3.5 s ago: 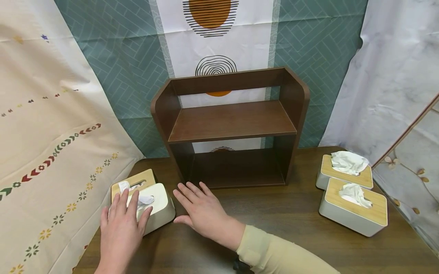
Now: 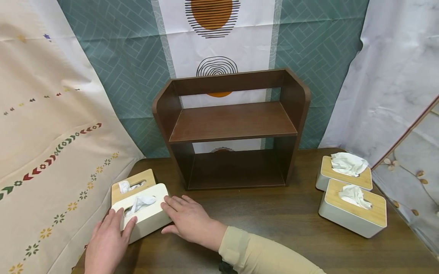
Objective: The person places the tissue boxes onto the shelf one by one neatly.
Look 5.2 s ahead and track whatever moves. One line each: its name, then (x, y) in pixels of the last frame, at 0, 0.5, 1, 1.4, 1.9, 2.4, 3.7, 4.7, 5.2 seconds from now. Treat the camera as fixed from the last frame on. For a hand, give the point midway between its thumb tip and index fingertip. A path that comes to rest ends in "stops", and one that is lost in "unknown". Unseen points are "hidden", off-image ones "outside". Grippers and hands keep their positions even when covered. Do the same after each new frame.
cream-white tissue box: (144, 212) (147, 213) (151, 212) (156, 212) (163, 211) (171, 210) (188, 208) (192, 208) (192, 208)
left hand: (126, 215) (129, 215) (135, 215) (140, 215) (148, 214) (156, 214) (173, 210) (176, 211) (172, 213)
right hand: (160, 218) (162, 219) (168, 220) (172, 221) (179, 221) (187, 221) (206, 221) (213, 212) (211, 212)

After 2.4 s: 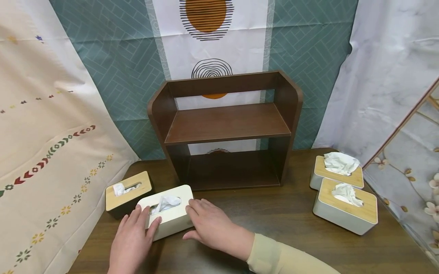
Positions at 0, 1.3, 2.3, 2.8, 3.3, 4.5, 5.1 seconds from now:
cream-white tissue box: (167, 212) (184, 209) (188, 209) (188, 209) (188, 209) (194, 207) (207, 194)
left hand: (152, 215) (169, 212) (172, 212) (168, 215) (168, 215) (177, 214) (190, 200)
right hand: (183, 223) (202, 221) (209, 213) (208, 212) (206, 214) (212, 216) (221, 203)

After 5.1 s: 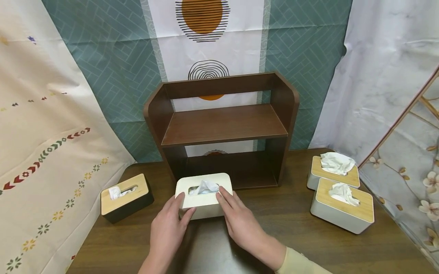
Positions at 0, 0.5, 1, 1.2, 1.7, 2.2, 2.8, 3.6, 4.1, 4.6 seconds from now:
cream-white tissue box: (204, 196) (210, 185) (211, 179) (211, 177) (210, 174) (210, 174) (208, 172) stops
left hand: (187, 202) (193, 190) (194, 183) (194, 181) (194, 179) (194, 178) (191, 177) (190, 177) (190, 177) (185, 184)
right hand: (219, 205) (221, 195) (220, 186) (220, 184) (220, 181) (223, 177) (221, 174) (219, 173) (218, 175) (215, 180)

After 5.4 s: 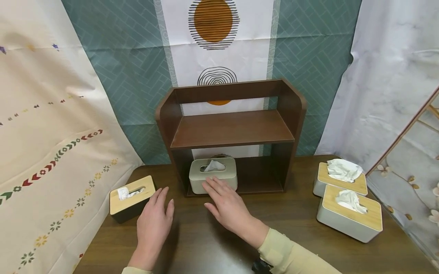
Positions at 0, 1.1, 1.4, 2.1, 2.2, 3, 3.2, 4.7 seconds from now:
black tissue box with bamboo lid: (133, 199) (133, 199) (133, 199) (136, 197) (136, 197) (135, 196) (136, 197) (142, 203)
left hand: (167, 194) (134, 199) (128, 198) (123, 196) (122, 197) (122, 201) (122, 201) (129, 209)
right hand: (202, 194) (174, 204) (168, 204) (159, 202) (158, 203) (151, 205) (151, 205) (157, 212)

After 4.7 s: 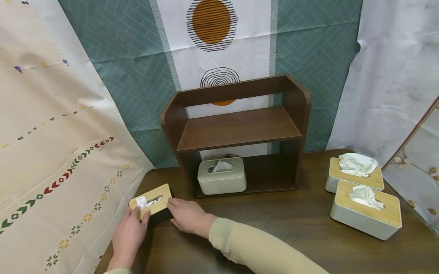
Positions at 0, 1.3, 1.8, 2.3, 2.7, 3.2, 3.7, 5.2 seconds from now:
black tissue box with bamboo lid: (152, 205) (164, 213) (172, 213) (179, 215) (186, 217) (191, 217) (202, 218) (234, 214)
left hand: (140, 211) (153, 219) (161, 220) (168, 223) (175, 225) (181, 226) (192, 225) (223, 219)
right hand: (167, 214) (182, 223) (190, 226) (198, 229) (205, 232) (211, 234) (222, 236) (254, 231)

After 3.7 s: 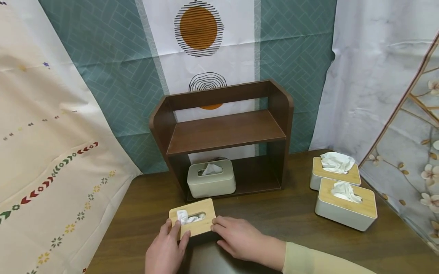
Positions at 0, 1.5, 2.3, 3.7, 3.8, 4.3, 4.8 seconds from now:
black tissue box with bamboo lid: (193, 221) (224, 215) (237, 211) (241, 210) (241, 210) (243, 210) (252, 206)
left hand: (182, 228) (214, 221) (226, 216) (225, 218) (224, 218) (227, 219) (234, 215)
right hand: (213, 238) (245, 231) (258, 226) (259, 218) (259, 218) (261, 217) (269, 212)

